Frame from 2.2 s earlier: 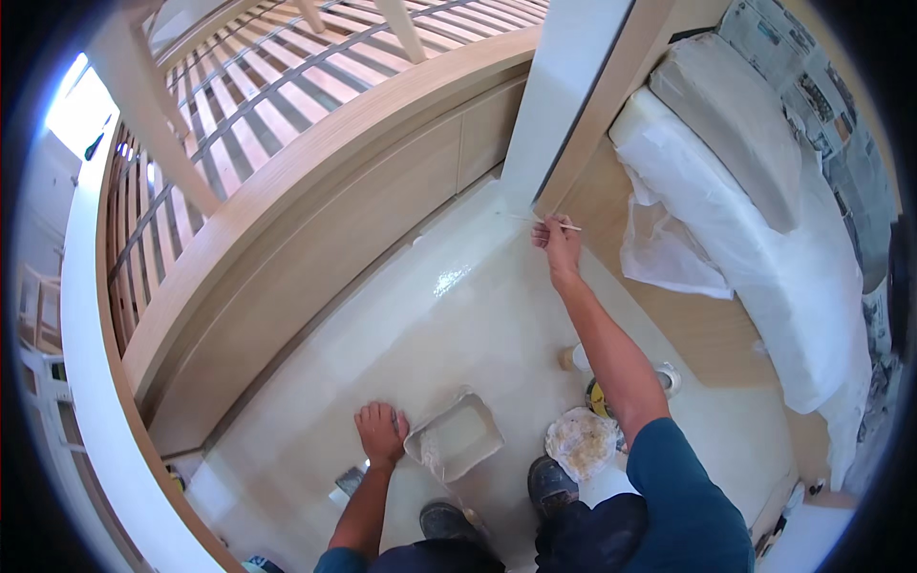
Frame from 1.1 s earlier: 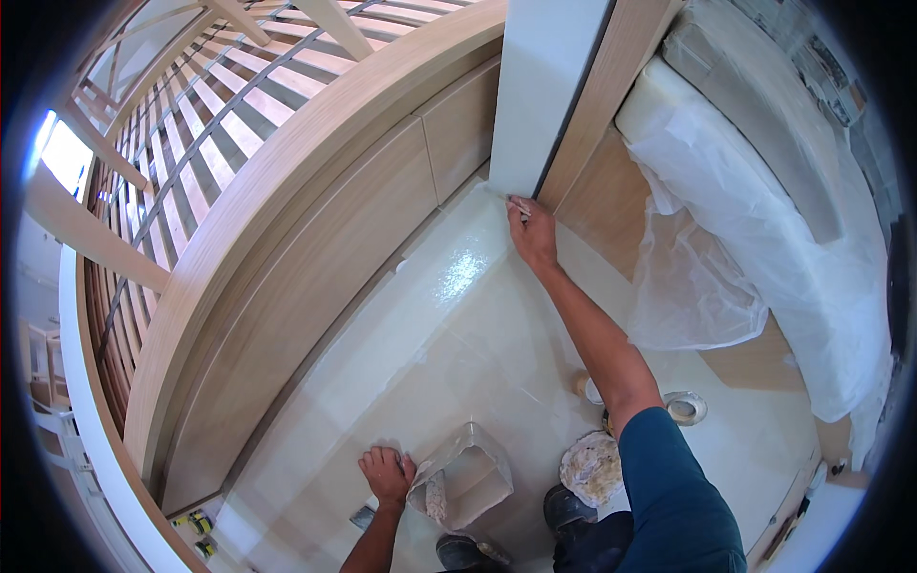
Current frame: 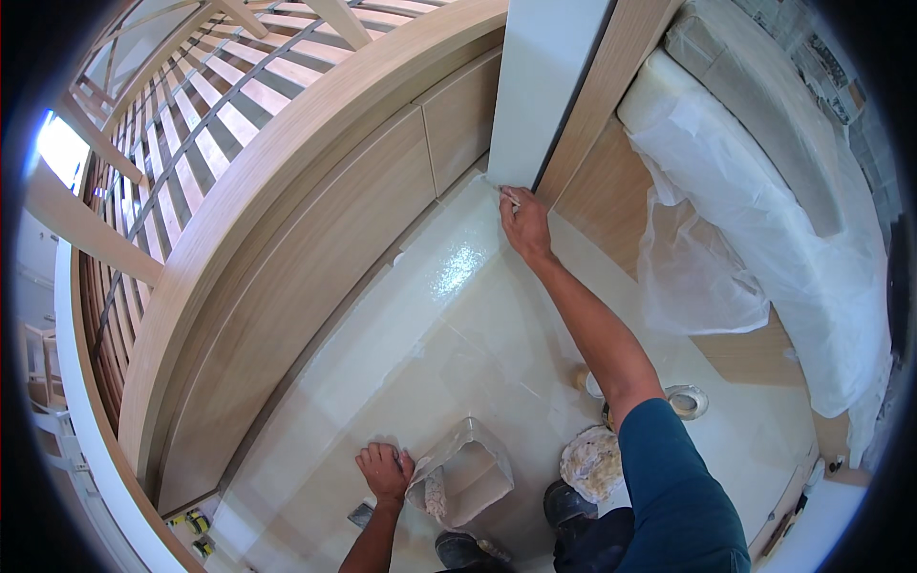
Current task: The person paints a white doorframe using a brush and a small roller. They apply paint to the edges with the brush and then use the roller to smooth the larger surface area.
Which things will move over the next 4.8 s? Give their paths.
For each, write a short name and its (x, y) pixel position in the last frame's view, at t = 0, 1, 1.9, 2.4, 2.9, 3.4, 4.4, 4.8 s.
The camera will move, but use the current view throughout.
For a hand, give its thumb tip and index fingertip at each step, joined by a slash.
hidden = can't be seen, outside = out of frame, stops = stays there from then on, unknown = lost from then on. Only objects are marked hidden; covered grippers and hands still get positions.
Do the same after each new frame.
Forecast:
thin wooden-handled paintbrush: (504, 193) (502, 195) (508, 198) (524, 203) (508, 385) (475, 460) (529, 429) (542, 417)
right hand: (505, 194)/(503, 187) (503, 195)/(500, 188) (510, 200)/(509, 192) (524, 205)/(524, 199) (494, 398)/(492, 386) (491, 471)/(480, 467) (534, 428)/(542, 415) (545, 415)/(551, 400)

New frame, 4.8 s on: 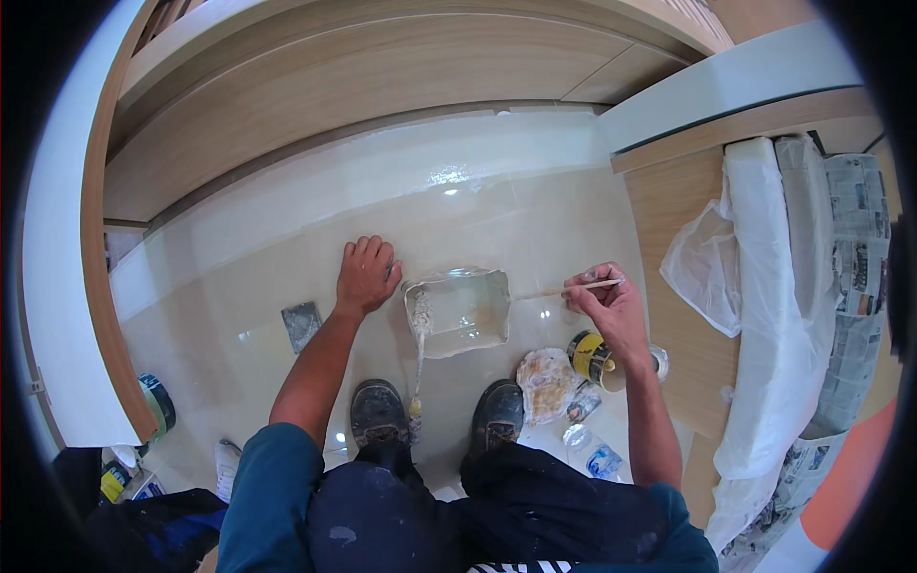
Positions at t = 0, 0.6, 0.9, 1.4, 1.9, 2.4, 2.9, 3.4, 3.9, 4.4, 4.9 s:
thin wooden-handled paintbrush: (567, 291) (623, 229) (639, 167) (614, 149) (620, 145) (617, 137) stops
left hand: (397, 266)/(388, 258) (392, 268)/(382, 260) (391, 271)/(382, 265) (384, 279)/(375, 272) (386, 279)/(376, 272) (385, 279)/(375, 272) stops
right hand: (574, 288)/(582, 281) (622, 220)/(624, 223) (646, 166)/(640, 169) (616, 151)/(616, 148) (619, 148)/(619, 144) (618, 140)/(617, 136) stops

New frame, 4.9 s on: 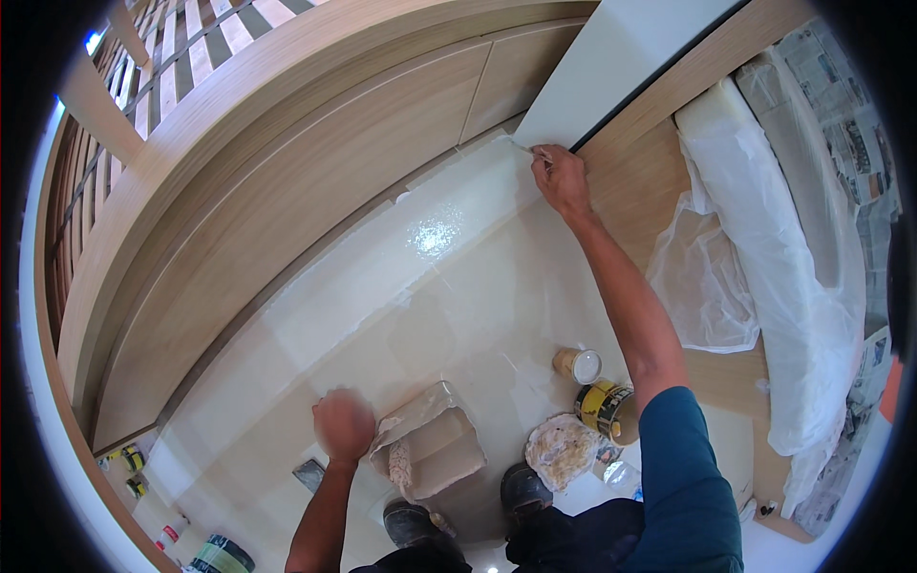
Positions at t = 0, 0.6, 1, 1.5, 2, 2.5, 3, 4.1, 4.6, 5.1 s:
thin wooden-handled paintbrush: (534, 153) (537, 155) (541, 158) (545, 164) (551, 171) (588, 223) (542, 432) (458, 423) (516, 391) (519, 370)
right hand: (540, 157)/(537, 148) (544, 161)/(541, 152) (548, 164)/(544, 155) (552, 169)/(549, 161) (557, 175)/(555, 167) (590, 227)/(588, 225) (559, 435)/(557, 422) (464, 436)/(458, 429) (525, 386)/(528, 380) (526, 364)/(534, 354)

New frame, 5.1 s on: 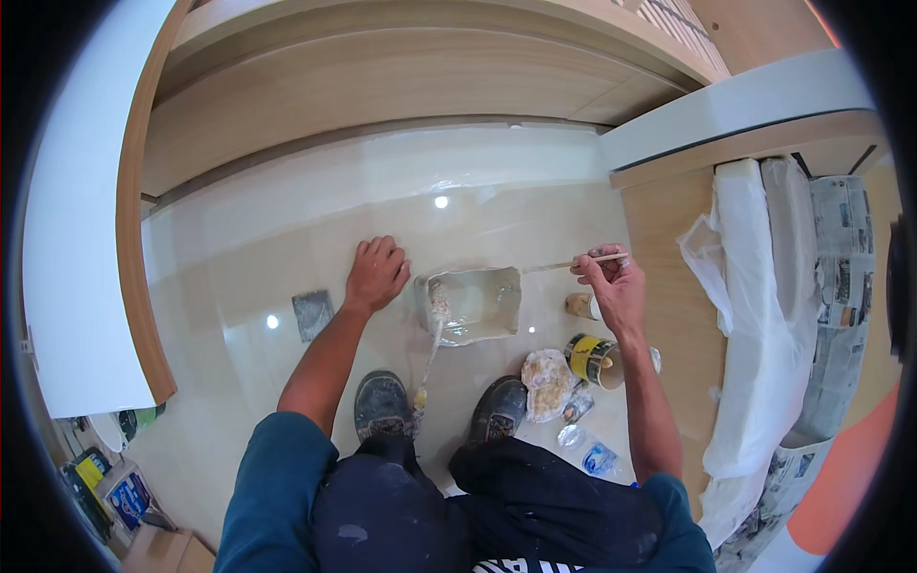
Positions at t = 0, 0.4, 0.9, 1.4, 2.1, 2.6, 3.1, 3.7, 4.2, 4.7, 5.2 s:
thin wooden-handled paintbrush: (573, 264) (570, 261) (626, 216) (617, 183) stops
left hand: (406, 265)/(399, 262) (403, 266)/(396, 263) (398, 271)/(390, 266) (383, 281)/(375, 276) stops
right hand: (583, 258)/(588, 257) (579, 251)/(585, 254) (635, 211)/(636, 217) (621, 187)/(620, 184) (619, 177)/(618, 174) (617, 180)/(617, 175) (615, 179)/(614, 177) (618, 184)/(617, 182) (620, 189)/(618, 184) (613, 183)/(613, 178) (614, 183)/(614, 178)

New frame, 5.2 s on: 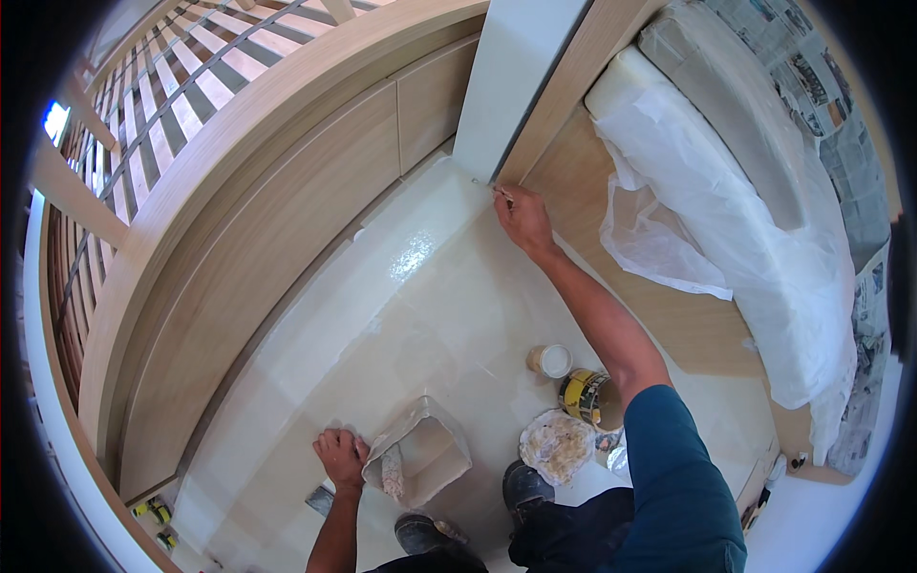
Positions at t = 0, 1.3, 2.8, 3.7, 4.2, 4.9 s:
thin wooden-handled paintbrush: (494, 189) (466, 208) (458, 196) (472, 201) (496, 178) (501, 190)
right hand: (499, 195)/(497, 188) (465, 217)/(464, 203) (446, 213)/(456, 205) (462, 220)/(472, 216) (496, 177)/(501, 181) (504, 191)/(506, 187)

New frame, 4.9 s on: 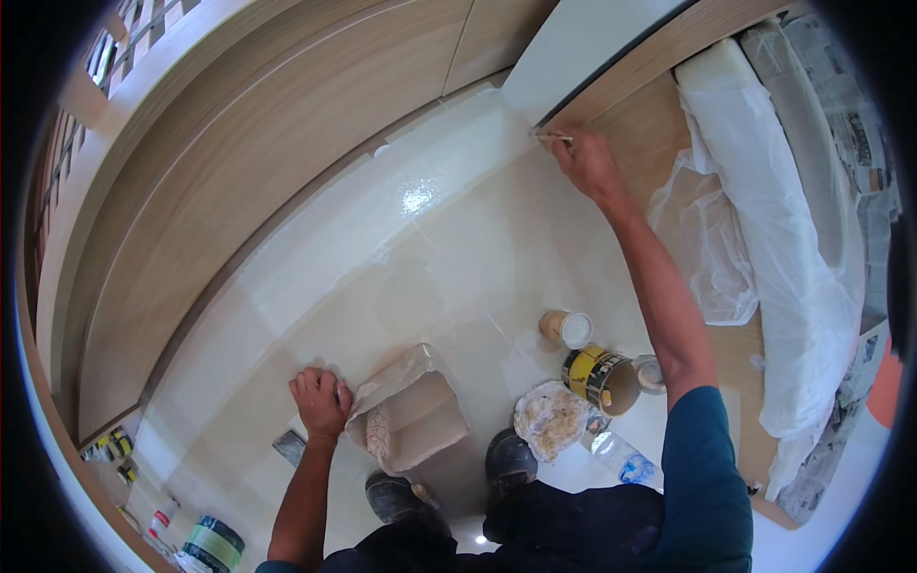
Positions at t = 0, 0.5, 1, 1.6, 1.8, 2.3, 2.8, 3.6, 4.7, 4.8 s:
thin wooden-handled paintbrush: (549, 136) (555, 136) (545, 135) (547, 137) (564, 136) (571, 245) (559, 150) (418, 388) (492, 329) (490, 331)
right hand: (552, 138)/(554, 135) (554, 139)/(556, 133) (552, 137)/(552, 129) (553, 140)/(553, 132) (574, 137)/(572, 132) (605, 238)/(591, 228) (574, 147)/(569, 157) (436, 398)/(427, 395) (493, 327)/(501, 313) (491, 327)/(501, 314)

